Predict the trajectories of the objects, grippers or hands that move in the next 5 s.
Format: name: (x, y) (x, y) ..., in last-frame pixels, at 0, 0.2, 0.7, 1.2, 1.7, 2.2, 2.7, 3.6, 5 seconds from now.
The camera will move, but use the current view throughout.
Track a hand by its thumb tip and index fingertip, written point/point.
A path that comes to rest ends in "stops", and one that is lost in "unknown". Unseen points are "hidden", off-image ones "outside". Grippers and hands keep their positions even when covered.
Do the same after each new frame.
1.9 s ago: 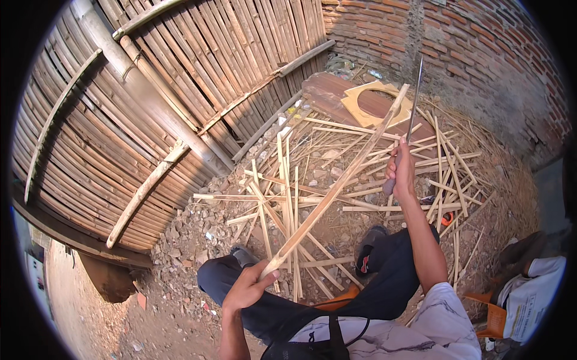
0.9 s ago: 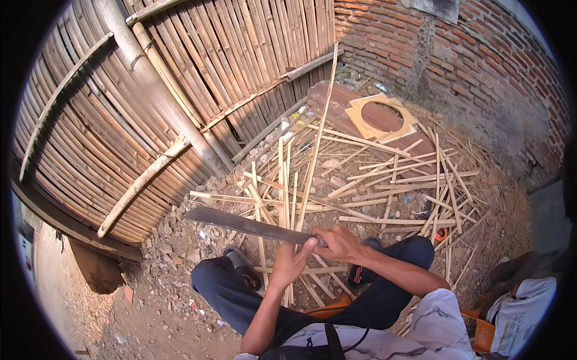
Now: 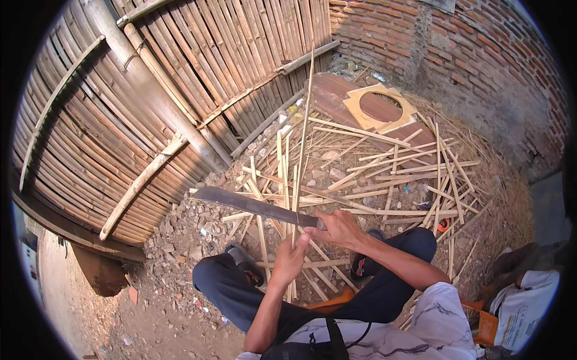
machete with a dark blade: (269, 210) (326, 153) (267, 218) (277, 202) (278, 200) (345, 144) (362, 141) (262, 229) (263, 230)
long bamboo strip: (303, 146) (305, 158) (297, 144) (305, 156) (315, 166) (326, 182) (344, 179) (318, 150) (315, 153)
left hand: (305, 233)/(307, 246) (291, 246)/(294, 267) (310, 240)/(302, 238) (315, 244)/(301, 245) (307, 254)/(294, 252) (296, 277)/(286, 272) (299, 267)/(286, 263) (312, 240)/(303, 237) (309, 248)/(294, 248)
right hand: (309, 229)/(321, 220) (338, 180)/(341, 200) (311, 233)/(322, 226) (309, 227)/(317, 221) (314, 221)/(322, 220) (343, 172)/(335, 184) (343, 181)/(336, 182) (308, 243)/(320, 232) (306, 241)/(317, 231)

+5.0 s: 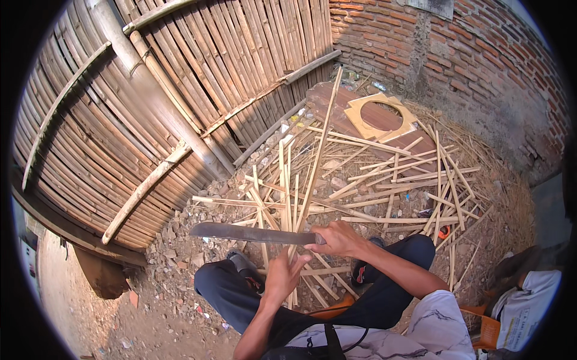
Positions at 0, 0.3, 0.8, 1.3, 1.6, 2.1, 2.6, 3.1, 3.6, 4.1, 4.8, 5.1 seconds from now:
machete with a dark blade: (266, 236) (264, 233) (274, 211) (312, 168) (294, 182) (267, 233) (263, 233) (267, 230) (300, 177) (300, 192) (303, 175) (329, 183)
long bamboo strip: (316, 162) (311, 155) (315, 159) (312, 177) (321, 168) (314, 160) (311, 158) (311, 162) (307, 182) (303, 246) (289, 222) (306, 215)
left hand: (311, 254)/(296, 254) (311, 248)/(296, 250) (312, 250)/(297, 253) (304, 271)/(290, 267) (296, 261)/(290, 264) (315, 251)/(299, 243) (315, 247)/(302, 243) (312, 245)/(297, 242) (294, 252)/(275, 254) (256, 289)/(247, 285) (245, 201)/(244, 187) (266, 178)/(267, 170)
right hand: (308, 247)/(318, 238) (304, 248)/(316, 238) (312, 233)/(321, 225) (331, 201)/(338, 205) (323, 215)/(329, 213) (307, 251)/(318, 242) (305, 253)/(310, 243) (305, 250)/(317, 242) (311, 231)/(308, 227) (307, 250)/(302, 232) (302, 231)/(297, 225) (318, 236)/(313, 226)

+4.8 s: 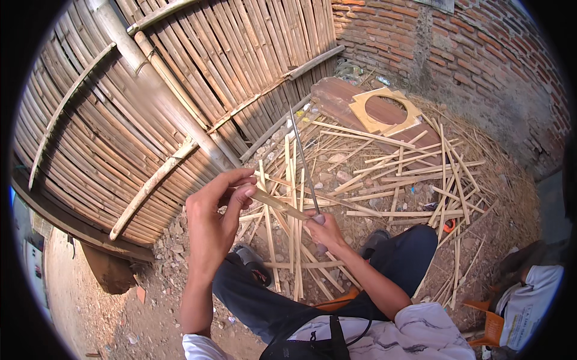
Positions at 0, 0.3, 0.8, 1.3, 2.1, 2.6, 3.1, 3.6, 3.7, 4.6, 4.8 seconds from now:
machete with a dark blade: (307, 168) (332, 174) (331, 176) (324, 178) (320, 180) (313, 172) (317, 177) (314, 186) stops
long bamboo strip: (293, 212) (310, 205) (329, 200) (321, 199) (316, 196) (313, 195) (315, 194) (312, 202) stops
left hand: (250, 189)/(249, 176) (270, 168)/(270, 159) (310, 164)/(315, 154) (301, 168)/(306, 160) (291, 171)/(300, 161) (288, 172)/(296, 163) (289, 172)/(297, 161) (291, 185)/(298, 180) (291, 185)/(298, 180) (284, 184)/(293, 176) (282, 181)/(290, 174)
right hand: (306, 223)/(301, 217) (322, 227)/(317, 217) (332, 242)/(333, 236) (326, 236)/(328, 230) (325, 234)/(328, 230) (322, 232)/(328, 229) (324, 233)/(329, 230) (323, 242)/(328, 236) (321, 241)/(327, 237) stops

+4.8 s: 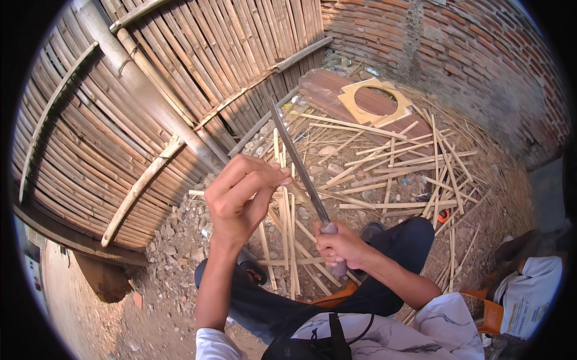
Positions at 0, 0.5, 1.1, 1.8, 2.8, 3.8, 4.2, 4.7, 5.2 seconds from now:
machete with a dark blade: (307, 184) (314, 197) (307, 182) (305, 183) (307, 184) (340, 220) (345, 233) (340, 214) (331, 204)
long bamboo strip: (303, 200) (302, 198) (307, 199) (305, 202) (300, 194) (286, 214) (296, 184) (313, 182) (308, 183)
left hand: (274, 180)/(282, 172) (271, 173)/(277, 166) (274, 182)/(287, 174) (275, 186)/(285, 180) (276, 165)/(274, 160) (207, 176)/(231, 189) (239, 118)/(265, 135) (271, 99)/(288, 126) (261, 100)/(266, 133)
right hand: (316, 242)/(321, 238) (315, 241)/(321, 237) (322, 238)/(328, 232) (323, 240)/(327, 234) (308, 236)/(315, 233) (337, 245)/(338, 250) (336, 241)/(335, 245) (332, 234)/(330, 238) (324, 231)/(329, 237)

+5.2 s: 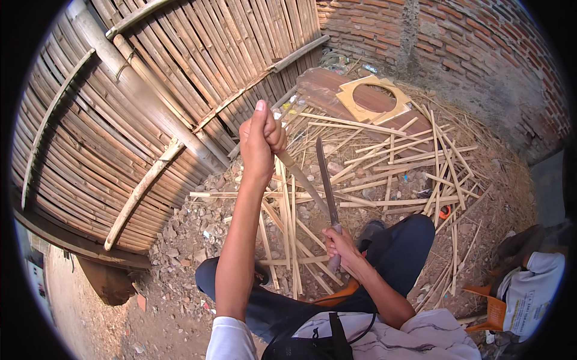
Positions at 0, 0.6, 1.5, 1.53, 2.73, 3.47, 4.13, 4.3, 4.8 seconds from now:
machete with a dark blade: (331, 203) (341, 220) (335, 205) (329, 220) (331, 197) (329, 213) (353, 196) (340, 229) (347, 196)
long bamboo strip: (305, 183) (300, 189) (302, 185) (298, 186) (306, 188) (304, 186) (303, 189) (294, 188) (298, 190)
left hand: (256, 102)/(262, 134) (247, 108)/(253, 141) (254, 108)/(261, 143) (250, 109)/(257, 143) (270, 110)/(274, 147) (267, 108)/(272, 145) (262, 110)/(267, 145) (248, 113)/(252, 146) (253, 114)/(254, 149)
right hand: (324, 230)/(329, 236) (332, 245)/(338, 250) (330, 240)/(336, 244) (329, 246)/(335, 250) (329, 236)/(335, 238) (326, 244)/(331, 246) (332, 238)/(337, 238) (332, 253)/(338, 253) (331, 236)/(336, 239)

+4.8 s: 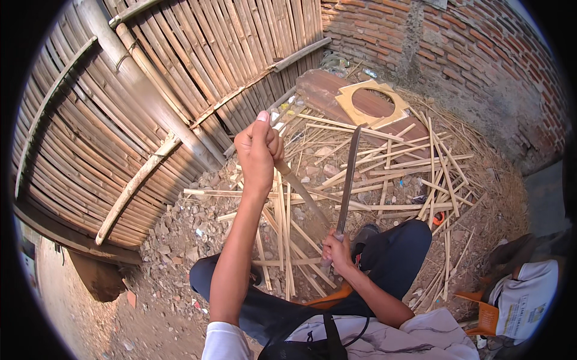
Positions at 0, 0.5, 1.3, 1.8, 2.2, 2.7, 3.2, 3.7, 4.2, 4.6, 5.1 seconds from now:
machete with a dark blade: (345, 200) (360, 182) (325, 220) (324, 213) (334, 183) (321, 225) (306, 188) (328, 164) (292, 160) (370, 149) (367, 135)
long bamboo strip: (302, 192) (301, 192) (300, 192) (305, 191) (302, 192) (286, 198) (238, 231) (226, 223) (237, 212) (234, 206) (245, 208)
right hand: (328, 239)/(333, 242) (327, 233)/(334, 236) (320, 248)/(324, 247) (324, 242)/(328, 243) (319, 234)/(324, 235) (317, 251)/(319, 253) (320, 223)/(322, 217) (343, 192)/(345, 191) (328, 192)/(327, 186) (370, 166)/(371, 172) (360, 137)/(347, 146)

